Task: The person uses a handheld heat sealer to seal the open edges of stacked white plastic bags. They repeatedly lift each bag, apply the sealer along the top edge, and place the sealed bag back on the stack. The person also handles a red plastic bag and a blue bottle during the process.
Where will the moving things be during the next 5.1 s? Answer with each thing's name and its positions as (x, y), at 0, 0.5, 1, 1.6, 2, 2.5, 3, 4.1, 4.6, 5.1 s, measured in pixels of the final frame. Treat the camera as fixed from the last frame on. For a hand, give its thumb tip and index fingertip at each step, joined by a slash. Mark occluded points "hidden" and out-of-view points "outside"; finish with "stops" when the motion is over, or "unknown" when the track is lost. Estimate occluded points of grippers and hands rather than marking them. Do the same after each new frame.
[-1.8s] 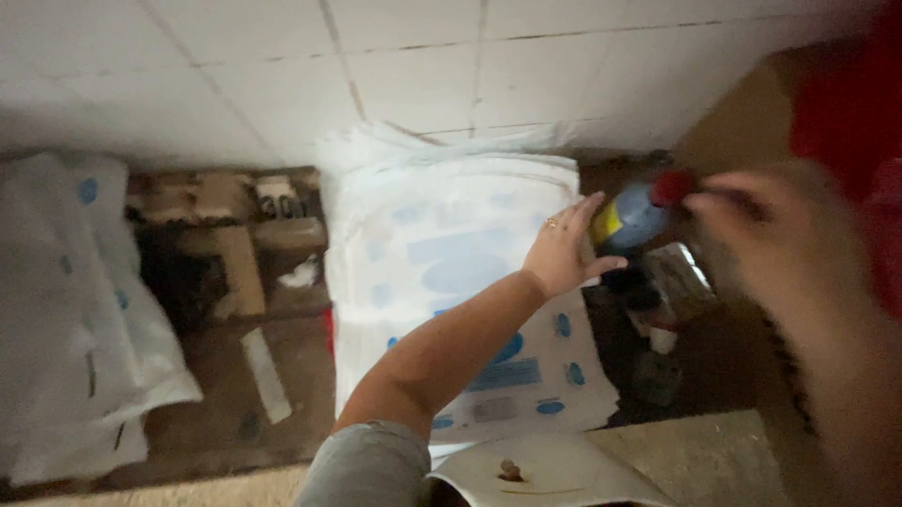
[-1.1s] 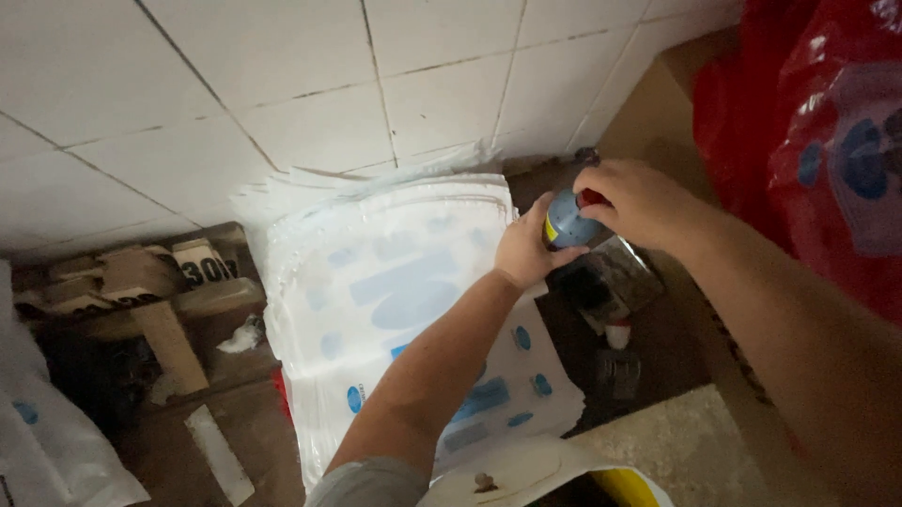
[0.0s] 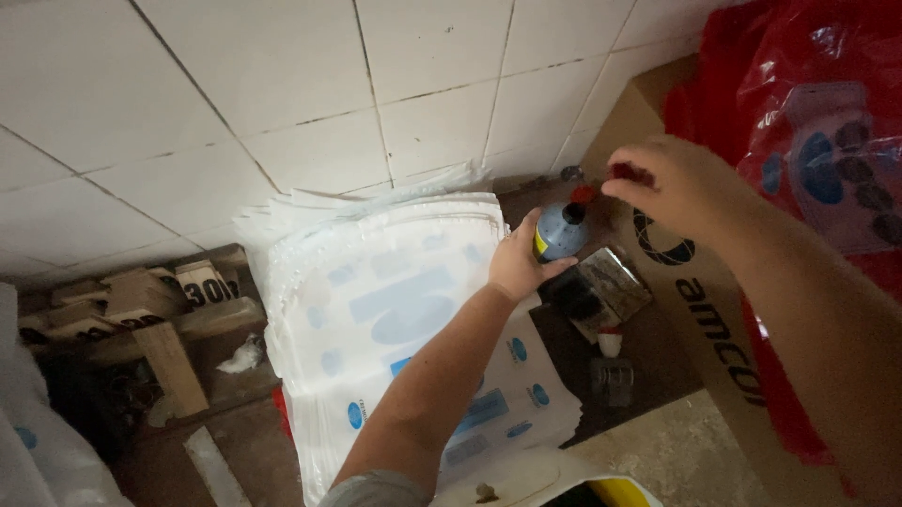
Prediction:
red bottle cap with applicator stick: (627, 175) (659, 163) (669, 160) (637, 165) (644, 169) (655, 151) (647, 147) (656, 285) (633, 264) (632, 260)
left hand: (573, 262)/(541, 211) (572, 262)/(540, 211) (572, 262)/(539, 210) (571, 262)/(539, 210) (572, 262)/(538, 210) (572, 262)/(540, 211) (572, 262)/(539, 211) (517, 318)/(509, 271) (438, 349)/(433, 313) (437, 346)/(431, 310)
right hand: (611, 188)/(611, 169) (641, 181)/(645, 163) (656, 177)/(663, 148) (622, 182)/(623, 150) (628, 184)/(632, 157) (646, 170)/(649, 135) (638, 168)/(639, 131) (639, 298)/(649, 270) (621, 276)/(621, 254) (621, 271)/(622, 250)

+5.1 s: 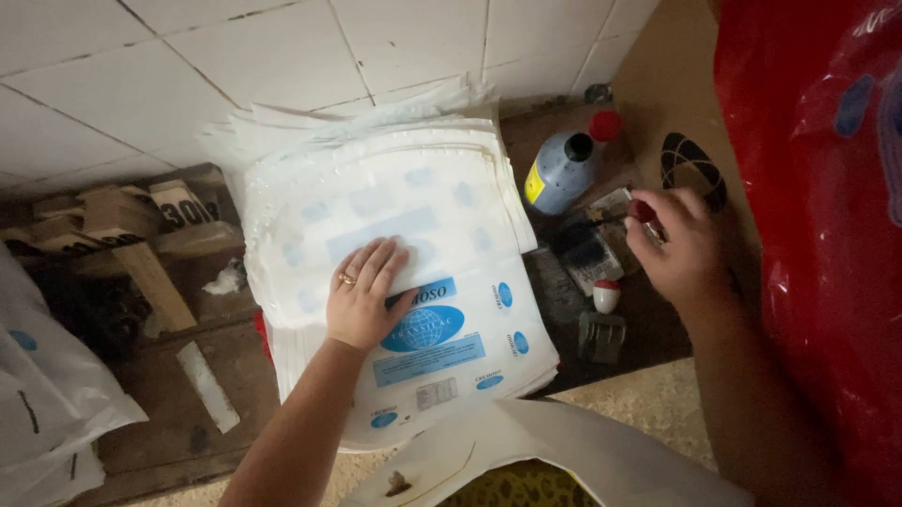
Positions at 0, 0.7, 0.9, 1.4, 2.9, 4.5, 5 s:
red bottle cap with applicator stick: (640, 211) (641, 212) (652, 214) (670, 113) hidden hidden hidden
right hand: (627, 222)/(632, 197) (629, 226)/(634, 201) (642, 228)/(649, 196) (647, 141)/(654, 93) unknown

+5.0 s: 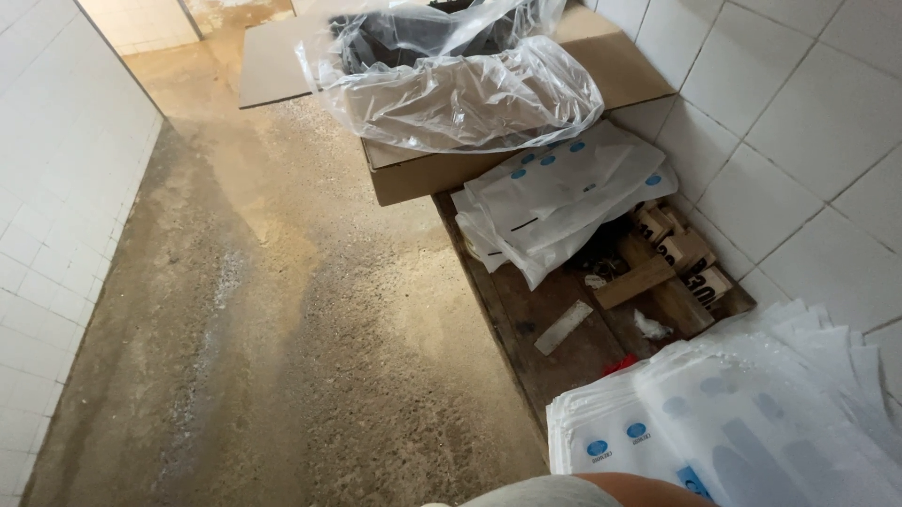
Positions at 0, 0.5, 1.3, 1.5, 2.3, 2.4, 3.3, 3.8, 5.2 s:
bunch of white printed plastic bags: (627, 448) (627, 448) (627, 448) (627, 448) (627, 448) (627, 448) (627, 448) (627, 448) outside

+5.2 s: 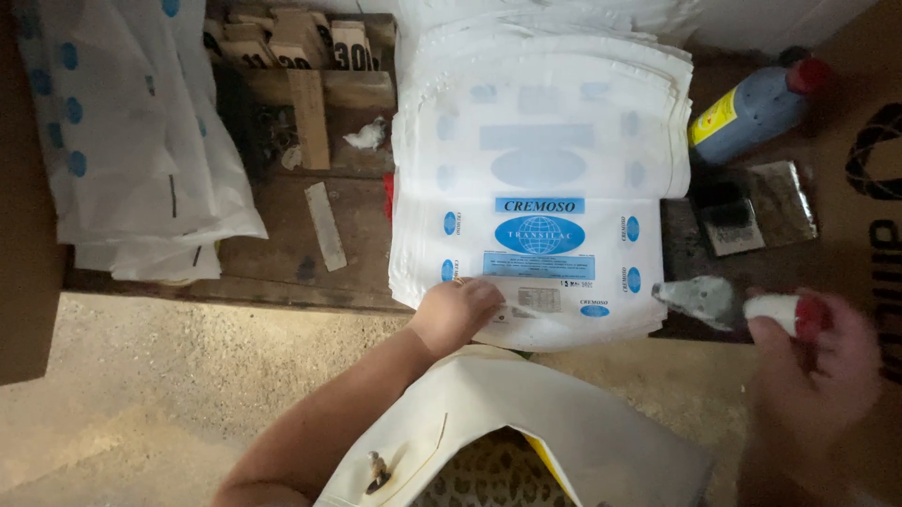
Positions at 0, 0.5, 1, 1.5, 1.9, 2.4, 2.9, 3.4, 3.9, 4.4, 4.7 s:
metal hand stamp with red and white handle: (744, 308) (589, 291) (706, 297) (725, 336) (591, 295) (697, 281) (713, 326) (582, 292) (696, 290) (578, 293) (696, 252)
bunch of white printed plastic bags: (536, 265) (563, 224) (538, 254) (538, 258) (566, 231) (537, 255) (552, 246) (564, 229) (537, 259) (561, 234) (557, 245)
left hand: (496, 307)/(495, 307) (469, 295)/(499, 289) (493, 333)/(501, 289) (493, 302)/(500, 293) (479, 283)/(492, 263) (485, 330)/(505, 290) (500, 301)/(489, 295) (487, 298)/(495, 283) (487, 310)/(500, 298) (471, 298)/(487, 296) (497, 332)/(497, 288)
right hand: (763, 316)/(810, 297) (583, 303)/(604, 277) (720, 308)/(760, 279) (742, 343)/(779, 322) (586, 305)/(604, 278) (725, 283)/(738, 262) (738, 331)/(762, 307) (579, 303)/(596, 279) (709, 297)/(734, 272) (574, 304)/(590, 277) (716, 260)/(743, 233)

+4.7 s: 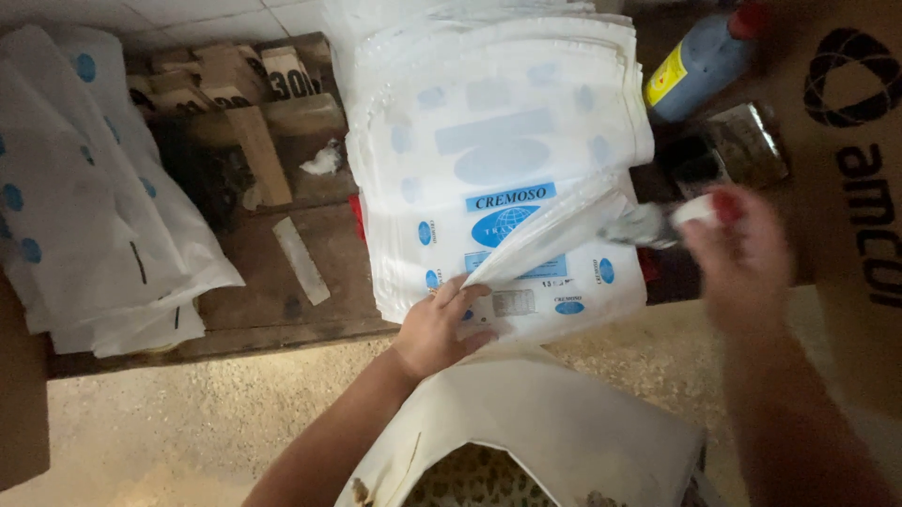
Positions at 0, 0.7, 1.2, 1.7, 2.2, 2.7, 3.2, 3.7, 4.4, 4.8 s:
metal hand stamp with red and white handle: (671, 220) (709, 139) (731, 157) (796, 217) (795, 254) (793, 268) (725, 296) (571, 282) (700, 281) (626, 294)
bunch of white printed plastic bags: (536, 237) (540, 240) (536, 253) (534, 262) (537, 271) (538, 267) (522, 107) (496, 96) stops
white printed plastic bag: hidden hidden hidden hidden hidden (511, 265) (511, 265) (511, 265) (503, 269) (523, 201)
left hand: (493, 336)/(484, 292) (482, 341)/(483, 296) (477, 315)/(486, 300) (496, 305)/(469, 294) (497, 311)/(481, 303) (478, 298)/(479, 293) (406, 92)/(416, 87) (469, 345)/(497, 314) (460, 323)/(472, 314) (427, 222)/(431, 220)
right hand: (691, 224)/(713, 192) (721, 144)/(739, 105) (738, 162)/(762, 129) (824, 224)/(857, 194) (824, 260)/(856, 233) (825, 275)/(856, 247) (744, 300)/(771, 266) (574, 301)/(584, 264) (721, 289)/(755, 262) (629, 305)/(651, 270)

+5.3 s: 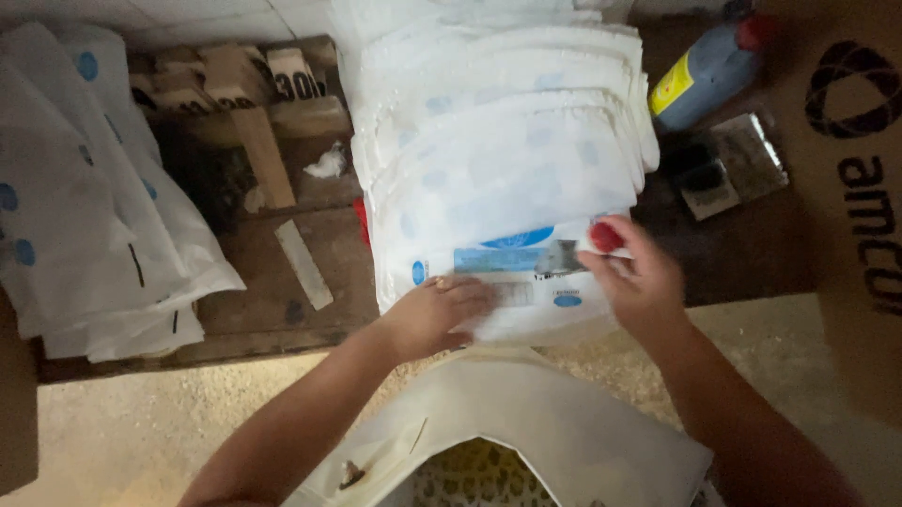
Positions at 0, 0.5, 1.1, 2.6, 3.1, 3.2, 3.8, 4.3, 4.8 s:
metal hand stamp with red and white handle: (584, 248) (740, 237) (726, 139) (771, 159) (572, 258) (569, 259) (668, 254) (570, 279) (661, 252)
white printed plastic bag: (514, 282) (511, 281) (517, 279) (524, 212) (505, 180) stops
white printed plastic bag: hidden hidden hidden (519, 278) (519, 278) (519, 278) (512, 272) (541, 231) (512, 257)
left hand: (466, 335)/(488, 307) (462, 316)/(464, 311) (463, 314)/(466, 303) (441, 244)/(436, 243) (497, 268)/(479, 191) (495, 282)/(500, 223) (487, 306)/(497, 294) (472, 255)/(475, 244) (490, 331)/(498, 284)
right hand: (581, 259)/(599, 227) (761, 249)/(800, 214) (735, 143)/(755, 103) (784, 164)/(826, 132) (570, 275)/(589, 235) (566, 274)/(585, 235) (678, 262)/(711, 227) (569, 292)/(585, 266) (679, 259)/(699, 224)

